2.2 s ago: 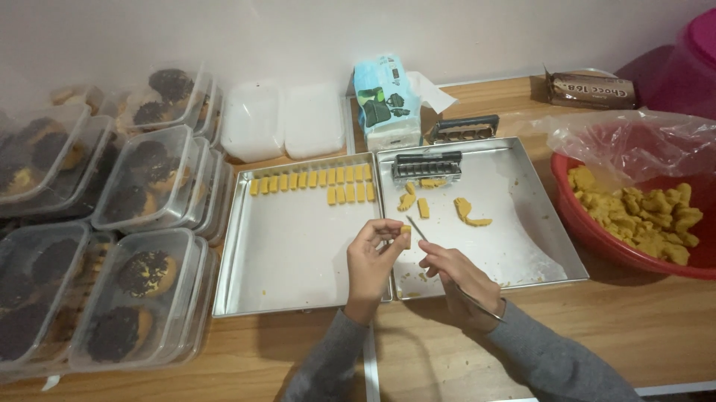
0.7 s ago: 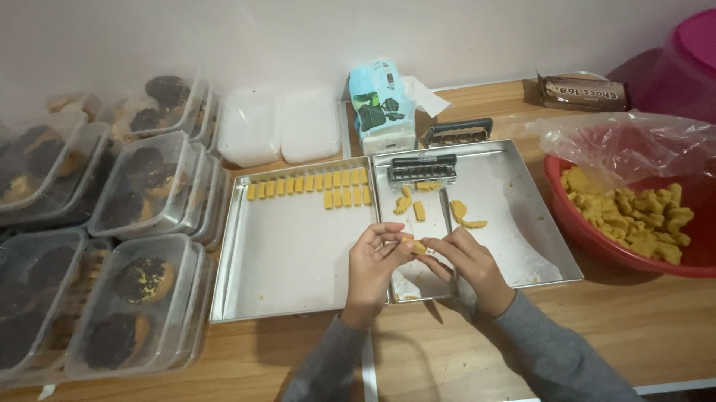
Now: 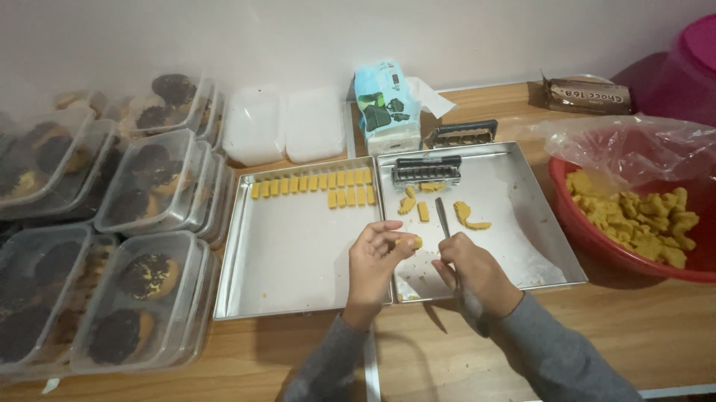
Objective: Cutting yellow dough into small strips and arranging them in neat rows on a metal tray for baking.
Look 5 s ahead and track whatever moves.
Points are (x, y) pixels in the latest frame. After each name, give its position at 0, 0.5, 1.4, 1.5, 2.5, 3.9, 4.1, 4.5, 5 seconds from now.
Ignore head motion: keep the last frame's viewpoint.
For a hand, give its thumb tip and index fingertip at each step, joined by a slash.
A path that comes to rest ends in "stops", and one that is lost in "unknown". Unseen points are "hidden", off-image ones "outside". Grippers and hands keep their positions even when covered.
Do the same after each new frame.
metal spoon: (454, 259) (431, 274) (449, 253) (463, 247) (471, 226) (469, 224) (467, 222) (446, 204) (442, 209)
yellow dough strip: (415, 241) (415, 239) (413, 239) (414, 240) (429, 256) (432, 257) (422, 247) (411, 239) (420, 246)
left hand: (416, 242)/(400, 225) (412, 238)/(397, 225) (411, 238)/(402, 226) (410, 237)/(403, 225) (431, 257)/(424, 242) (433, 258)/(430, 243) (422, 247)/(418, 233) (410, 239)/(405, 225) (421, 248)/(417, 229)
right hand: (434, 258)/(437, 262) (418, 291)/(416, 286) (432, 262)/(440, 262) (448, 243)/(455, 245) (470, 215)/(465, 222) (465, 217)/(466, 217) (465, 210)/(463, 212) (445, 193)/(438, 198) (443, 192)/(434, 202)

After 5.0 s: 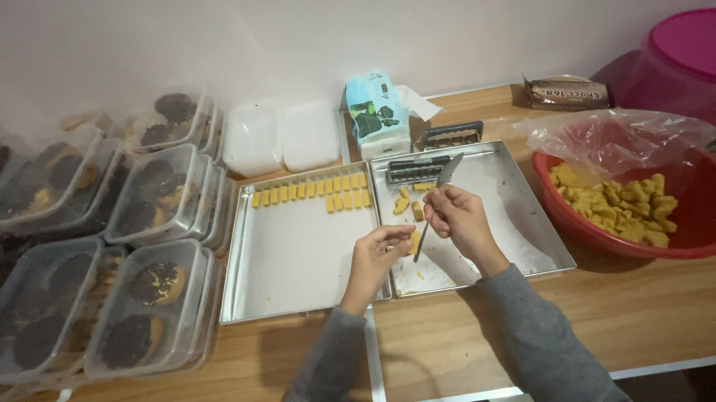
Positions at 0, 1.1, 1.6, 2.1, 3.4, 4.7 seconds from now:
metal spoon: (433, 205) (437, 203) (435, 206) (442, 218) (445, 222) (448, 220)
yellow dough strip: (414, 241) (422, 247) (420, 250) (402, 234) (400, 224) (400, 225)
left hand: (415, 242)/(410, 225) (426, 260)/(422, 233) (421, 255)/(414, 231) (400, 234)/(393, 221) (393, 228)/(389, 214) (394, 230)/(390, 220)
right hand: (433, 189)/(425, 199) (435, 189)/(429, 201) (433, 191)/(428, 202) (438, 193)/(427, 212) (409, 233)/(435, 238) (411, 231)/(447, 228)

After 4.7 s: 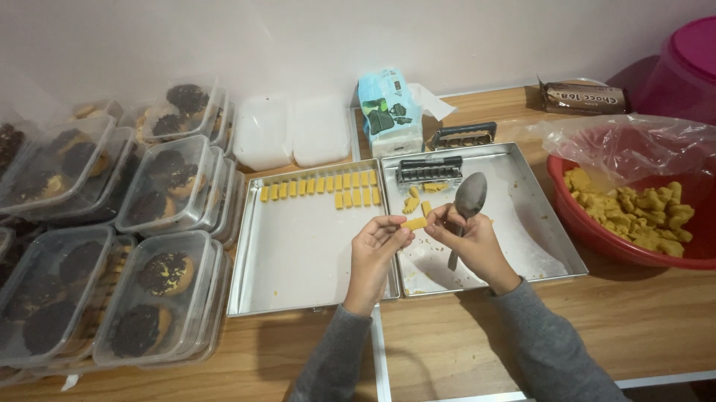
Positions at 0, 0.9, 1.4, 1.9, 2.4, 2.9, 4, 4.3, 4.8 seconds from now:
metal spoon: (463, 221) (459, 228) (456, 227) (451, 244) (449, 247) (452, 251) (474, 214) stops
yellow dough strip: (414, 224) (418, 223) (414, 222) (412, 222) (420, 226) (411, 233) (393, 224) (351, 216) (323, 205)
left hand: (408, 229)/(403, 218) (414, 232)/(404, 222) (412, 232)/(402, 222) (411, 230)/(402, 221) (415, 229)/(410, 222) (409, 229)/(401, 217) (393, 227)/(382, 215) (352, 218)/(333, 199) (321, 203)/(311, 194)
right hand: (425, 230)/(462, 229) (423, 229)/(436, 224) (433, 223)/(439, 235) (427, 231)/(427, 211) (420, 238)/(422, 211) (420, 251)/(419, 213) (453, 210)/(455, 199) (455, 208)/(457, 198) (453, 215)/(453, 205)

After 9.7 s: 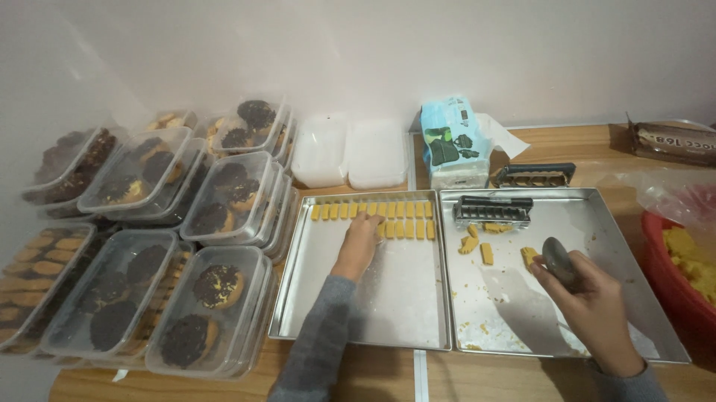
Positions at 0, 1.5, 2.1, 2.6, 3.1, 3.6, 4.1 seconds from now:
metal spoon: (559, 266) (498, 336) (497, 345) (497, 353) (564, 264) (529, 282) (526, 285)
left hand: (375, 236)/(382, 218) (364, 234)/(367, 219) (325, 207)/(319, 202) (428, 268)/(431, 252) (451, 292)/(457, 285) stops
right hand: (534, 272)/(541, 271) (478, 365)/(475, 339) unknown

